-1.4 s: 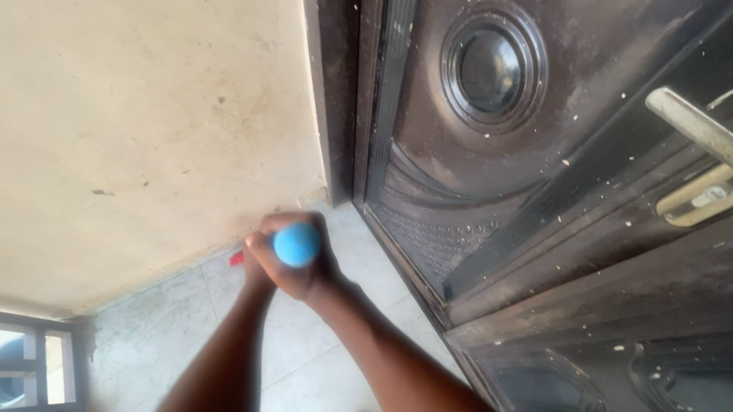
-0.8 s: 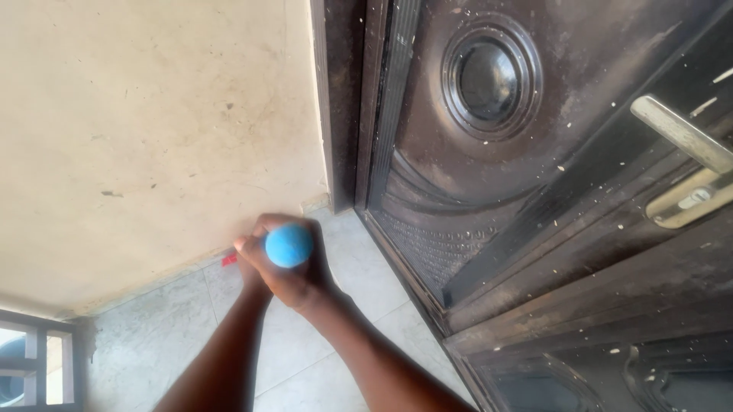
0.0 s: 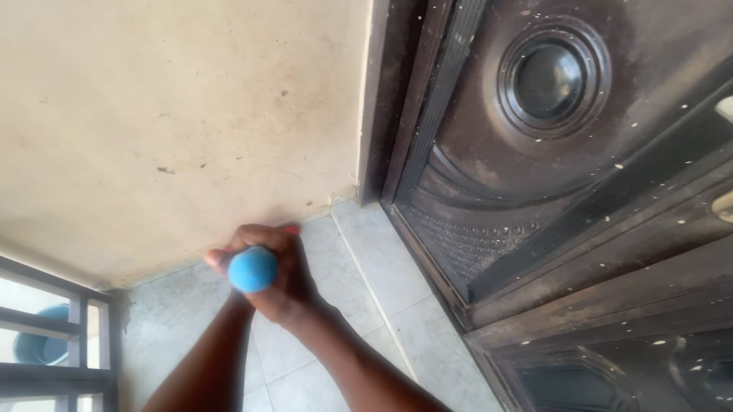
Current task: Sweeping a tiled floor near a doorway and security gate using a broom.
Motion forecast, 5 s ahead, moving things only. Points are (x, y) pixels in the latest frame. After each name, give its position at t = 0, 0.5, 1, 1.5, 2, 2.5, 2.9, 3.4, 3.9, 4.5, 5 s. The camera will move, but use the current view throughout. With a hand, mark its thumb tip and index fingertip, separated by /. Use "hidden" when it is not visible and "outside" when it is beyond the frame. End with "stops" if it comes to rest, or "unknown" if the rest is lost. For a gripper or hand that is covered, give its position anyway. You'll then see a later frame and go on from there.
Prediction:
broom with blue handle and red head: (253, 267) (214, 281) (187, 293) (134, 274) (139, 313) (187, 303) (119, 292) (131, 309) (112, 288) (105, 245) (118, 240)
left hand: (224, 266)/(251, 268) (165, 270)/(201, 285) (142, 286)/(173, 296) (110, 286)/(132, 296) (85, 287)/(100, 302) (173, 290)/(171, 299) (141, 273)/(165, 282) (145, 286)/(160, 293) (138, 269)/(158, 272) (140, 247)/(148, 253) (154, 258)/(159, 265)
right hand: (209, 258)/(245, 270) (159, 266)/(202, 295) (129, 286)/(167, 306) (59, 280)/(102, 297) (50, 310)/(111, 332) (81, 318)/(104, 329) (1, 310)/(65, 324) (15, 326)/(63, 340) outside/(38, 324) outside/(20, 277) outside/(40, 280)

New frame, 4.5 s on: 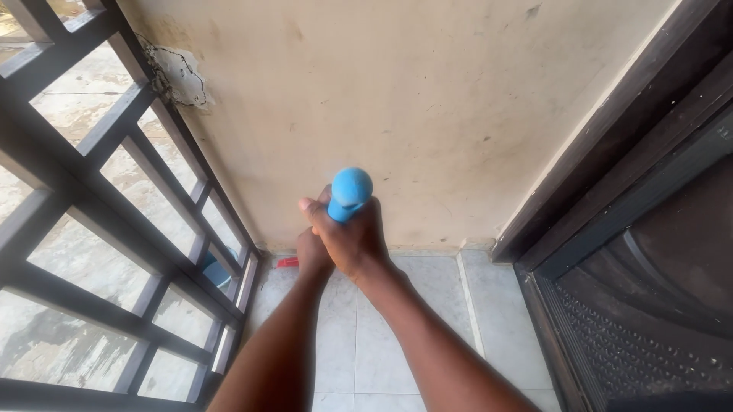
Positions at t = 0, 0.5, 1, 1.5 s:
broom with blue handle and red head: (339, 215) (348, 215) (354, 226) (354, 229)
left hand: (340, 223)/(337, 230) (345, 236)/(342, 243) (354, 239)/(350, 244) (349, 234)/(346, 242)
right hand: (305, 203)/(320, 220) (312, 204)/(328, 227) (323, 212)/(338, 233) (323, 213)/(338, 235)

